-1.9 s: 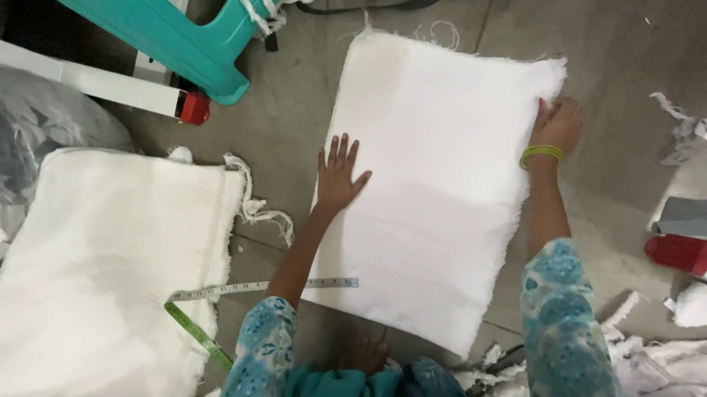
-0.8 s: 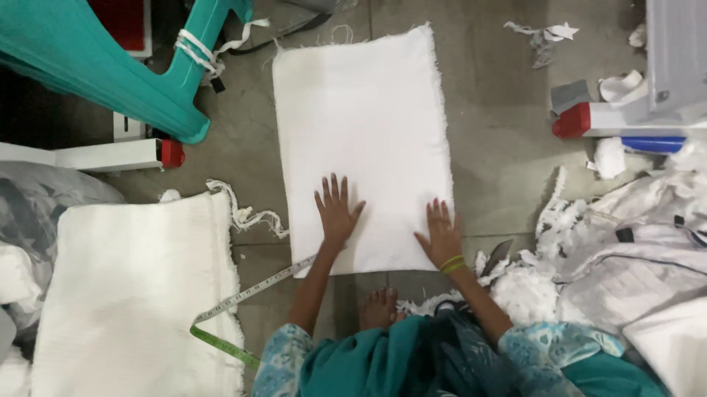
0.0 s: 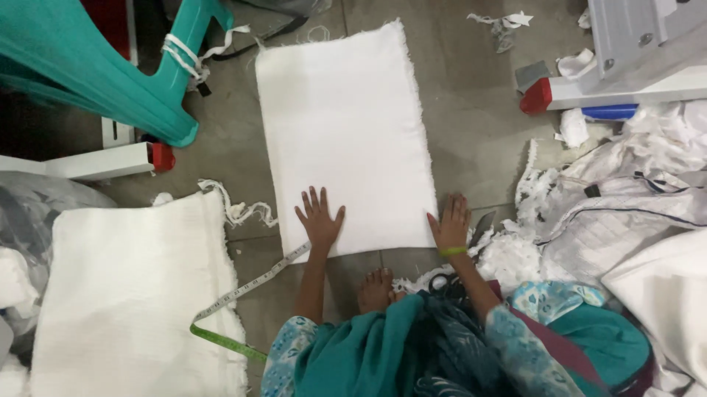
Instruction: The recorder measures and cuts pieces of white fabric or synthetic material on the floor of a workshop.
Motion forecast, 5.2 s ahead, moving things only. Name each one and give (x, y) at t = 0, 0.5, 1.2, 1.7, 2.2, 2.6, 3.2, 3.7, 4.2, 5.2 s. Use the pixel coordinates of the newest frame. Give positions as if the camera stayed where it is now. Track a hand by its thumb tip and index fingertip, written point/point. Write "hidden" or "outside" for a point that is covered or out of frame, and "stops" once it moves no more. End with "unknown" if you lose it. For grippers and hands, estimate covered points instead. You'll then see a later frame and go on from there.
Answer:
folded white fabric piece: (348, 143) (337, 153) (337, 153) (337, 153) (337, 153) (321, 159) (327, 160) stops
large black scissors: (479, 234) (470, 268) (487, 291) (462, 330) (439, 292) (432, 273) (433, 259) (431, 257) (429, 249) (430, 232)
left hand: (343, 207)/(321, 187) (360, 229)/(347, 211) (399, 285)/(400, 274) (413, 281)/(412, 259) (405, 279)/(401, 274) (405, 256)/(412, 246) (407, 258)/(414, 247) (409, 258)/(415, 249) (411, 261)/(416, 253) (406, 243)/(399, 226)
right hand: (425, 219)/(445, 197) (450, 286)/(467, 282) (502, 302)/(476, 320) (486, 369)/(478, 351) (451, 313)/(441, 320) (438, 294)/(435, 305) (441, 286)/(439, 295) (431, 280)/(437, 290) (427, 260)/(427, 280) (426, 245)/(426, 259)

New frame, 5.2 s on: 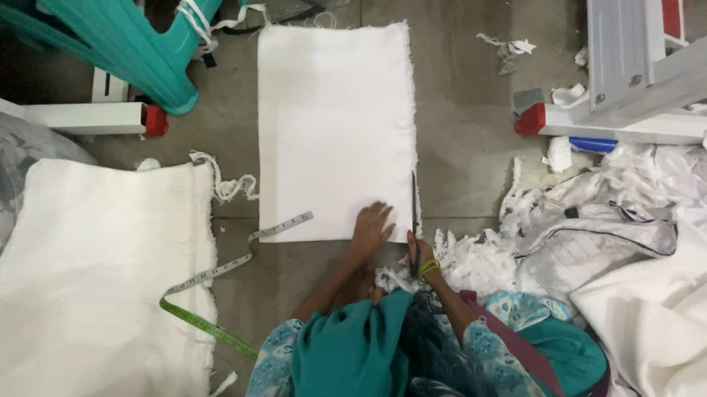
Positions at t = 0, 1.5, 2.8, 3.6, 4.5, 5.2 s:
folded white fabric piece: (337, 132) (329, 134) (331, 128) (321, 127) (322, 138) (335, 140)
large black scissors: (416, 223) (412, 205) (412, 184) (411, 178) (421, 262) (411, 191)
left hand: (394, 228)/(391, 210) (391, 244)/(388, 222) (392, 252)/(399, 241) (386, 252)/(391, 241) (397, 192)/(394, 175) (396, 201)/(402, 183)
right hand: (411, 235)/(407, 250) (413, 217)/(407, 236) (407, 187)/(406, 207) (414, 183)/(410, 210) (428, 274)/(416, 290) (413, 197)/(400, 221)

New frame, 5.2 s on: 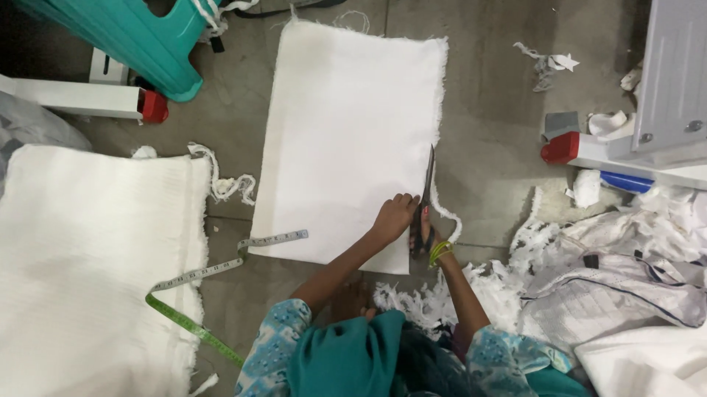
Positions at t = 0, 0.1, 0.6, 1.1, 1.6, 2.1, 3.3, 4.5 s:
large black scissors: (425, 201) (425, 199) (427, 196) (427, 195) (422, 201) (431, 177) (432, 169) (436, 123)
left hand: (408, 213)/(416, 195) (408, 213)/(416, 196) (406, 216)/(415, 196) (409, 218)/(415, 201) (406, 218)/(407, 203) (368, 222)/(362, 202) stops
right hand: (426, 208)/(410, 230) (427, 209)/(411, 230) (434, 208)/(417, 231) (424, 201)/(412, 221) (418, 207)/(414, 218) (427, 187)/(423, 212) (428, 172)/(424, 194) (431, 126)/(423, 150)

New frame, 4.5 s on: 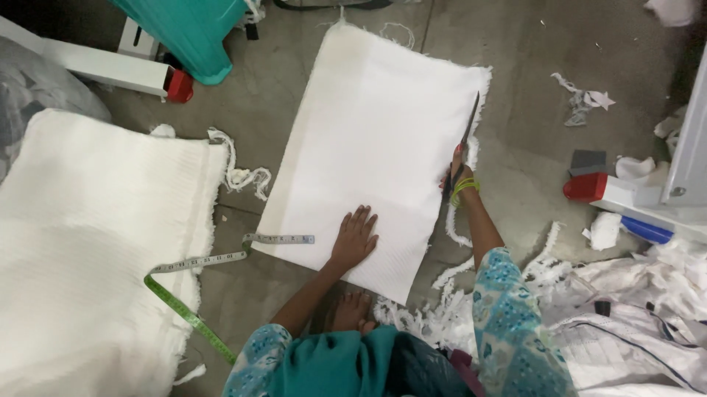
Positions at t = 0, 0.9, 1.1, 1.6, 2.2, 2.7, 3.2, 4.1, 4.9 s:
folded white fabric piece: (370, 161) (368, 158) (365, 159) (371, 159) (362, 162) (358, 169) (365, 164) (383, 167) (346, 173)
large black scissors: (464, 146) (468, 128) (466, 128) (475, 111) (496, 144) (504, 257) (494, 279) (495, 280) (498, 284)
frayed white fabric strip: (453, 226) (453, 226) (453, 226) (453, 226) (442, 205) (457, 289) outside stops
left hand: (376, 237)/(374, 215) (374, 235)/(371, 213) (373, 234)/(371, 212) (373, 236)/(370, 214) (369, 239)/(367, 217) (375, 234)/(372, 212) (349, 219)/(348, 184) (388, 217)/(369, 179) (319, 224)/(297, 180)
right hand: (459, 148)/(446, 170) (468, 129)/(457, 154) (463, 129)/(455, 150) (479, 111)/(460, 139) (490, 148)/(480, 167) (504, 257)/(489, 265) (488, 282)/(472, 291) (489, 280)/(477, 288) (488, 282)/(475, 295)

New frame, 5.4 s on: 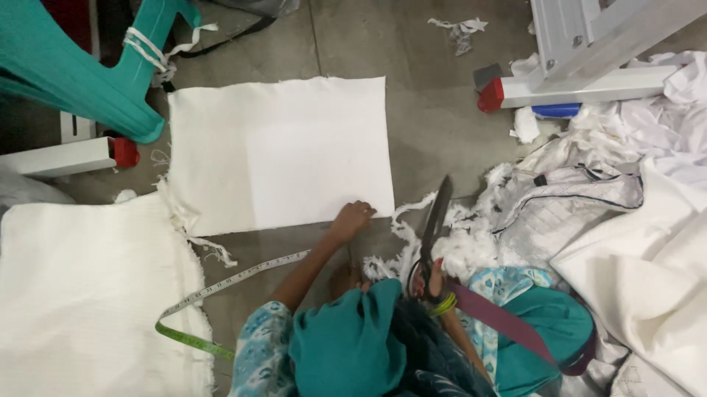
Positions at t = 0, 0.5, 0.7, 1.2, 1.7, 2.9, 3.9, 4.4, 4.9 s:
folded white fabric piece: (278, 154) (284, 149) (279, 150) (281, 151) (285, 155) (288, 163) (295, 164) stops
large black scissors: (429, 243) (430, 269) (411, 265) (395, 260) (391, 259) (388, 237) (393, 214) (393, 205) (395, 193)
left hand: (367, 220)/(371, 208) (380, 206)/(381, 204) (380, 209)/(385, 203) (382, 213)/(383, 206) (375, 221)/(380, 214) (367, 228)/(371, 224) (355, 228)/(357, 223) (353, 233)/(357, 226) (342, 234)/(344, 229)
right hand: (437, 260)/(423, 274) (426, 278)/(398, 300) (422, 277)/(392, 295) (415, 265)/(383, 268) (413, 265)/(381, 281) (404, 238)/(382, 257) (419, 215)/(383, 234) (406, 204)/(382, 221) (418, 194)/(383, 209)

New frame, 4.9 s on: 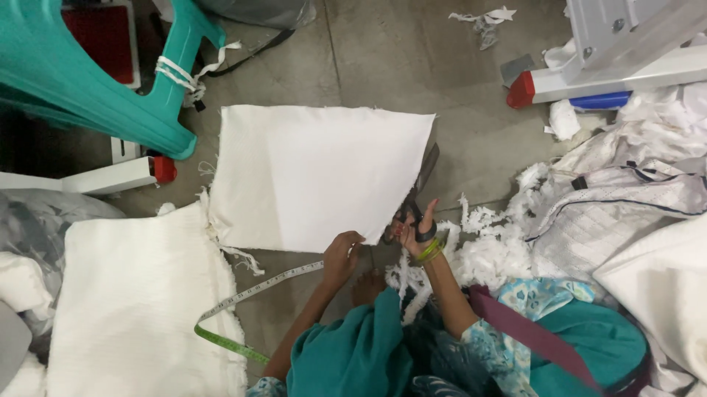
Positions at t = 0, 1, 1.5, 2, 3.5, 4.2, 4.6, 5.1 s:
folded white fabric piece: (313, 176) (309, 179) (311, 178) (311, 181) (305, 186) (320, 200) (288, 208) (286, 207)
large black scissors: (414, 198) (418, 195) (421, 197) (422, 201) (448, 199) (481, 237) (484, 239) hidden
left hand: (358, 244)/(360, 239) (345, 244)/(347, 240) (339, 247)/(341, 242) (337, 251)/(338, 245) (299, 257)/(299, 249) (374, 258)/(373, 251) (309, 216)/(310, 212) (303, 243)/(274, 232)
right hand: (438, 198)/(401, 215) (442, 200)/(404, 217) (446, 202)/(407, 217) (448, 206)/(407, 217) (466, 207)/(438, 213) (475, 239)/(468, 251) (477, 237)/(470, 250) unknown

